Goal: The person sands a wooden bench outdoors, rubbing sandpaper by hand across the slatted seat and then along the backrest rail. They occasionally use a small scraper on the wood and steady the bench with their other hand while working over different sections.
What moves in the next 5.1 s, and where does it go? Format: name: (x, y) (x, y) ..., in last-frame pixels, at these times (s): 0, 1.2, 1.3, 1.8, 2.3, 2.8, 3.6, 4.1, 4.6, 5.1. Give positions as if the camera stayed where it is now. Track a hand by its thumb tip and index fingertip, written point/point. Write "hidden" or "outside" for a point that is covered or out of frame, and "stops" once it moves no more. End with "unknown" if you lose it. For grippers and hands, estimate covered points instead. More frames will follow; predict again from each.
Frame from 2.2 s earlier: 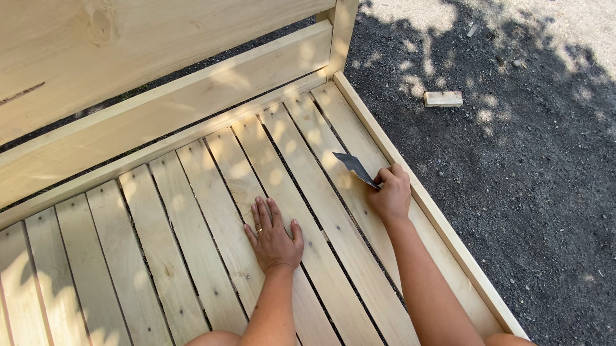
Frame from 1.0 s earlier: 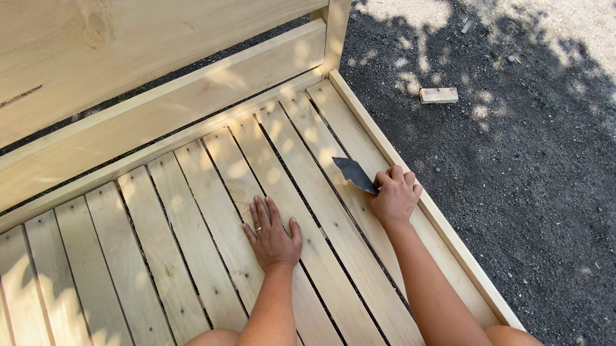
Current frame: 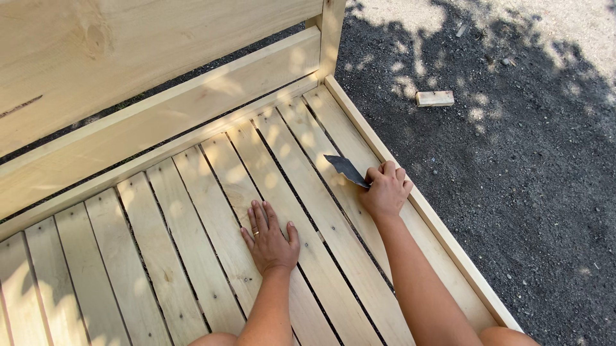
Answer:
black sandpaper sheet with tan backing: (347, 171) (357, 187) (353, 181) (352, 176) (362, 190) (351, 175) (359, 205) (346, 185) (364, 215) (357, 198)
right hand: (373, 194)/(373, 191) (370, 199)/(372, 193) (373, 201)/(372, 194) (374, 197)/(374, 193) (372, 198)/(373, 193) (376, 186)/(377, 183) (375, 207)/(382, 183) (337, 214)/(355, 181) (350, 236)/(370, 202) (343, 223)/(358, 190)

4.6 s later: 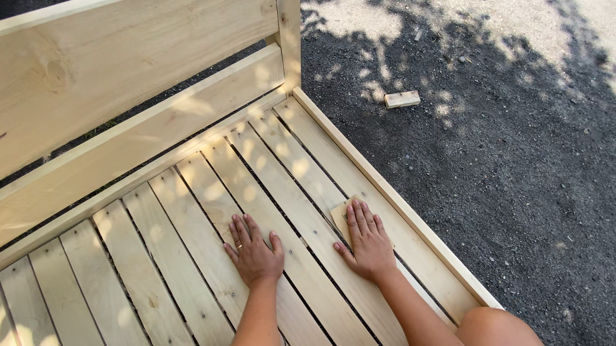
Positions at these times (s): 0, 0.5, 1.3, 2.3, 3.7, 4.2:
black sandpaper sheet with tan backing: (346, 217) (337, 201) (361, 221) (302, 170) (338, 217) (351, 213)
right hand: (335, 239)/(350, 203) (327, 227)/(338, 193) (339, 243)/(348, 213) (286, 197)/(295, 164) (340, 232)/(359, 199) (347, 217)/(357, 211)

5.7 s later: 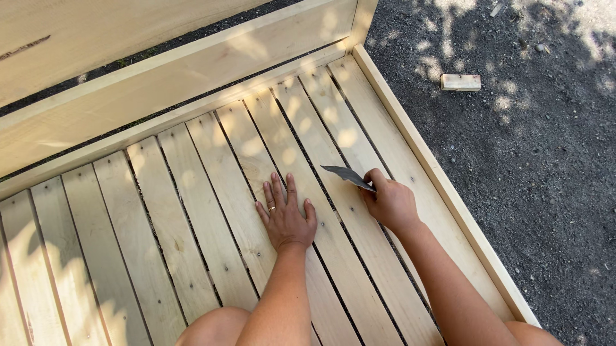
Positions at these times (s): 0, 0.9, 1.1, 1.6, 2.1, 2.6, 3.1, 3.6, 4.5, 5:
black sandpaper sheet with tan backing: (349, 178) (396, 168) (377, 167) (378, 165) (366, 172) (383, 181) (379, 189) (355, 182) (356, 179) (358, 195)
left hand: (306, 201)/(287, 174) (305, 201)/(287, 174) (305, 201)/(287, 174) (304, 202)/(286, 174) (304, 201)/(286, 174) (304, 202)/(286, 174) (301, 202)/(283, 175) (293, 202)/(276, 174) stops
right hand: (368, 189)/(375, 180) (376, 192)/(382, 181) (371, 186)/(378, 172) (367, 187)/(374, 172) (365, 188)/(375, 176) (375, 208)/(379, 195) (382, 205)/(382, 195) (374, 201)/(383, 206) (370, 204)/(373, 201) (370, 232)/(378, 225)

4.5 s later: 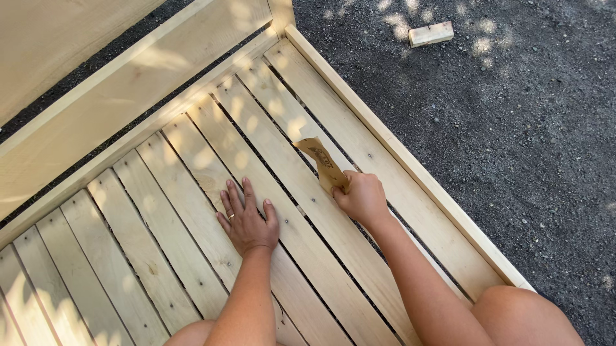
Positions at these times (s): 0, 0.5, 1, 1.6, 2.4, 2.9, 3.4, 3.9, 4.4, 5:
black sandpaper sheet with tan backing: (325, 165) (333, 180) (328, 167) (364, 136) (363, 124) (309, 183) (304, 181) (309, 177) (323, 187) (294, 167)
left hand: (266, 203)/(243, 178) (268, 202)/(245, 178) (270, 202)/(247, 177) (271, 201)/(248, 177) (274, 200)/(250, 176) (279, 197)/(257, 174) (246, 200)/(229, 181) stops
right hand: (344, 188)/(348, 184) (351, 216)/(360, 206) (340, 193)/(345, 186) (350, 163)/(379, 135) (329, 166)/(351, 133) (299, 204)/(297, 187) (292, 208)/(298, 173) (309, 179)/(310, 176) (316, 169)/(317, 169) (305, 175)/(289, 163)

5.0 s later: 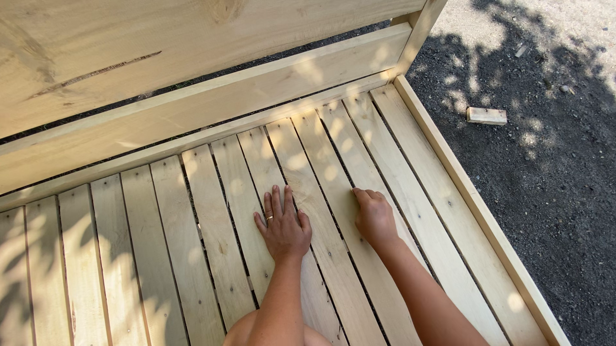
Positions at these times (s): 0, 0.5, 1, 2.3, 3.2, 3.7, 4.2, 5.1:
black sandpaper sheet with tan backing: (355, 193) (346, 179) (340, 172) (363, 203) (390, 149) (391, 136) (326, 78) outside
left hand: (298, 212)/(285, 188) (297, 213)/(284, 188) (297, 213)/(284, 187) (297, 213)/(285, 187) (344, 127)/(358, 129) (379, 82)/(390, 83) (163, 52)/(192, 47) (342, 28)/outside
right hand: (363, 203)/(351, 188) (357, 196)/(347, 183) (357, 188)/(350, 177) (366, 215)/(359, 201) (411, 169)/(406, 152) (363, 117)/(358, 102) outside outside

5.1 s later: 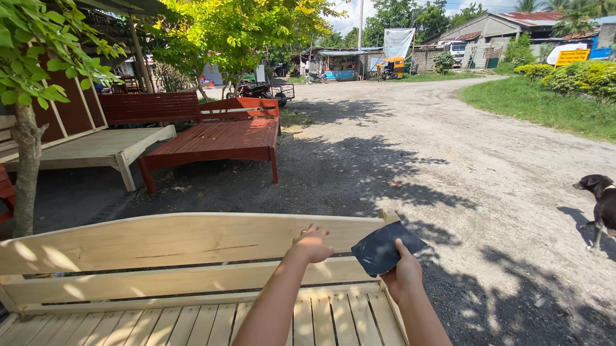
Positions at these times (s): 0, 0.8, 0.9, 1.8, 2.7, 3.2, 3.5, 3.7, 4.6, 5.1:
black sandpaper sheet with tan backing: (387, 248) (385, 255) (360, 240) (379, 224) (318, 226) (303, 225) (385, 227) (351, 236) (327, 231) (323, 224)
left hand: (332, 250)/(328, 229) (291, 218)/(283, 231) (293, 219)/(285, 232) (287, 222)/(283, 233) (281, 220)/(279, 231) stops
right hand: (394, 233)/(386, 234) (388, 238)/(386, 245) (368, 230)/(366, 232) (360, 225)/(364, 218) (312, 235)/(310, 222) (300, 234)/(300, 219) (368, 230)/(367, 220) (336, 237)/(338, 226) (307, 237)/(308, 220) (301, 230)/(301, 218)

